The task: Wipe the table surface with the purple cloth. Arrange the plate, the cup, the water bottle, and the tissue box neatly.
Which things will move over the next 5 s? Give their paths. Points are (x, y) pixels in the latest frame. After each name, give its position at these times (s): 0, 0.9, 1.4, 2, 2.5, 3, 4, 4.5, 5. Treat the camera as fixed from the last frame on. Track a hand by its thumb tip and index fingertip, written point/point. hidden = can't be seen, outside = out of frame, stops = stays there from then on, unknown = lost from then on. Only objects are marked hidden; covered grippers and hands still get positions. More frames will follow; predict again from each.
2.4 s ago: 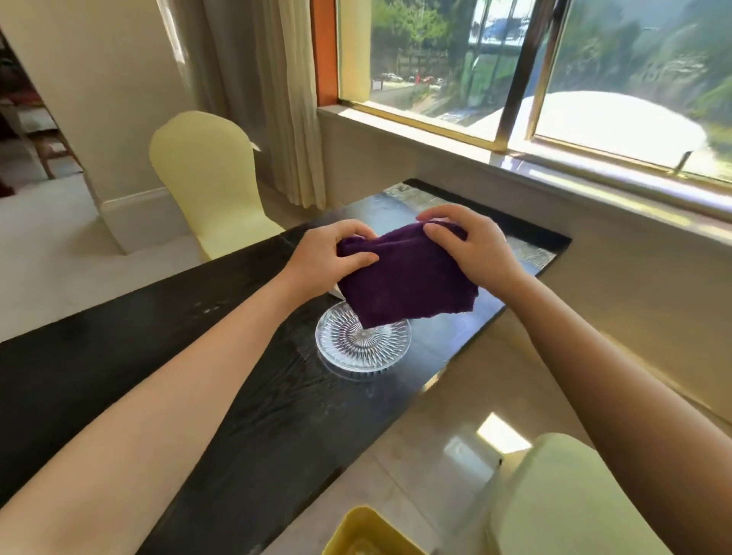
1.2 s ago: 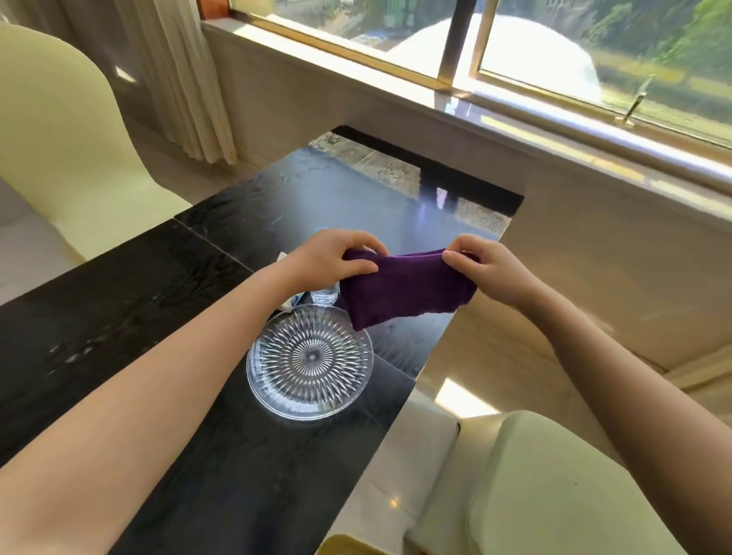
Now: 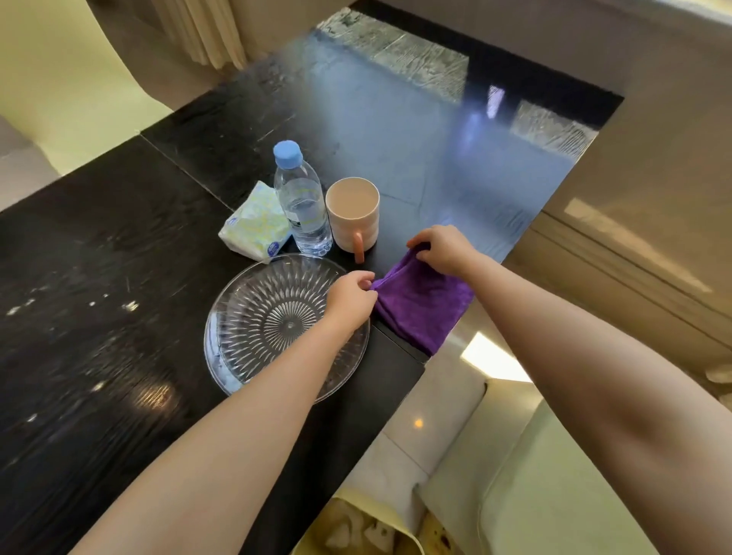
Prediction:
purple cloth: (421, 300) (427, 284) stops
clear glass plate: (287, 327) (281, 343) (221, 357) (136, 388) outside outside outside outside outside
cream cup with pink handle: (353, 215) (353, 215) (353, 221) (270, 267) (24, 392) outside outside outside outside
left hand: (371, 295)/(371, 274) (197, 359)/(205, 349) (119, 381)/(127, 368) (14, 455)/(25, 440) outside outside outside outside (1, 369)/(40, 345)
right hand: (424, 252)/(410, 246) (345, 296)/(365, 288) (356, 239)/(355, 255) (295, 286)/(306, 306) (88, 393)/(99, 407) outside outside outside/(24, 445) (215, 310)/(250, 288)

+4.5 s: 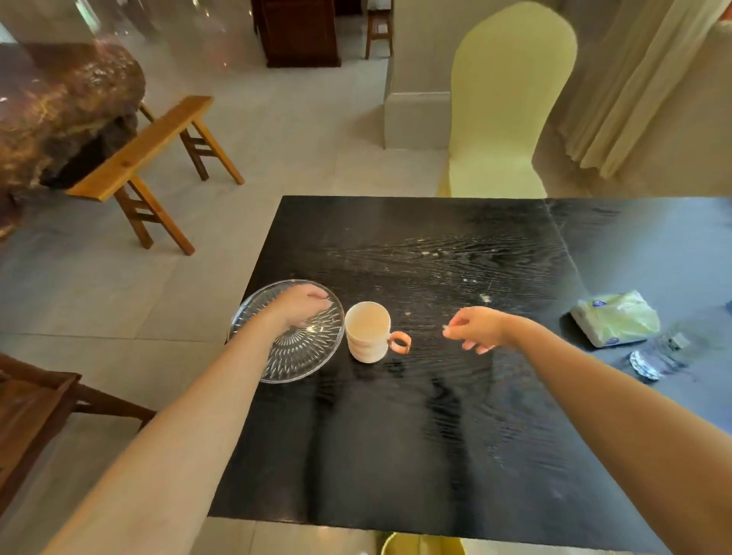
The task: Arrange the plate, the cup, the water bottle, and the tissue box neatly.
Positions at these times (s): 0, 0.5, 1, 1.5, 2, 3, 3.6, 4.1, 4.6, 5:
water bottle with blue cap: (681, 346) (681, 346) (681, 346) (686, 337) (687, 338) (406, 265) (365, 275) (369, 267) stops
green soft tissue pack: (615, 318) (615, 318) (615, 318) (607, 320) (600, 323) (311, 207) (278, 253) (379, 274) (466, 288) (465, 301)
left hand: (329, 301)/(327, 295) (539, 313)/(531, 308) (609, 325)/(597, 307) (603, 320)/(598, 307) (586, 308)/(584, 312) (282, 216)/(280, 216) (249, 267)/(247, 268) (341, 276)/(337, 274) (439, 290)/(428, 281) (446, 311)/(430, 309)
right hand: (441, 331)/(448, 335) (647, 370)/(652, 370) (705, 367)/outside (679, 327)/(721, 323) (675, 329)/(714, 326) (397, 265)/(413, 240) (354, 279)/(372, 252) (416, 231)/(400, 251) (506, 291)/(499, 299) (489, 306)/(479, 313)

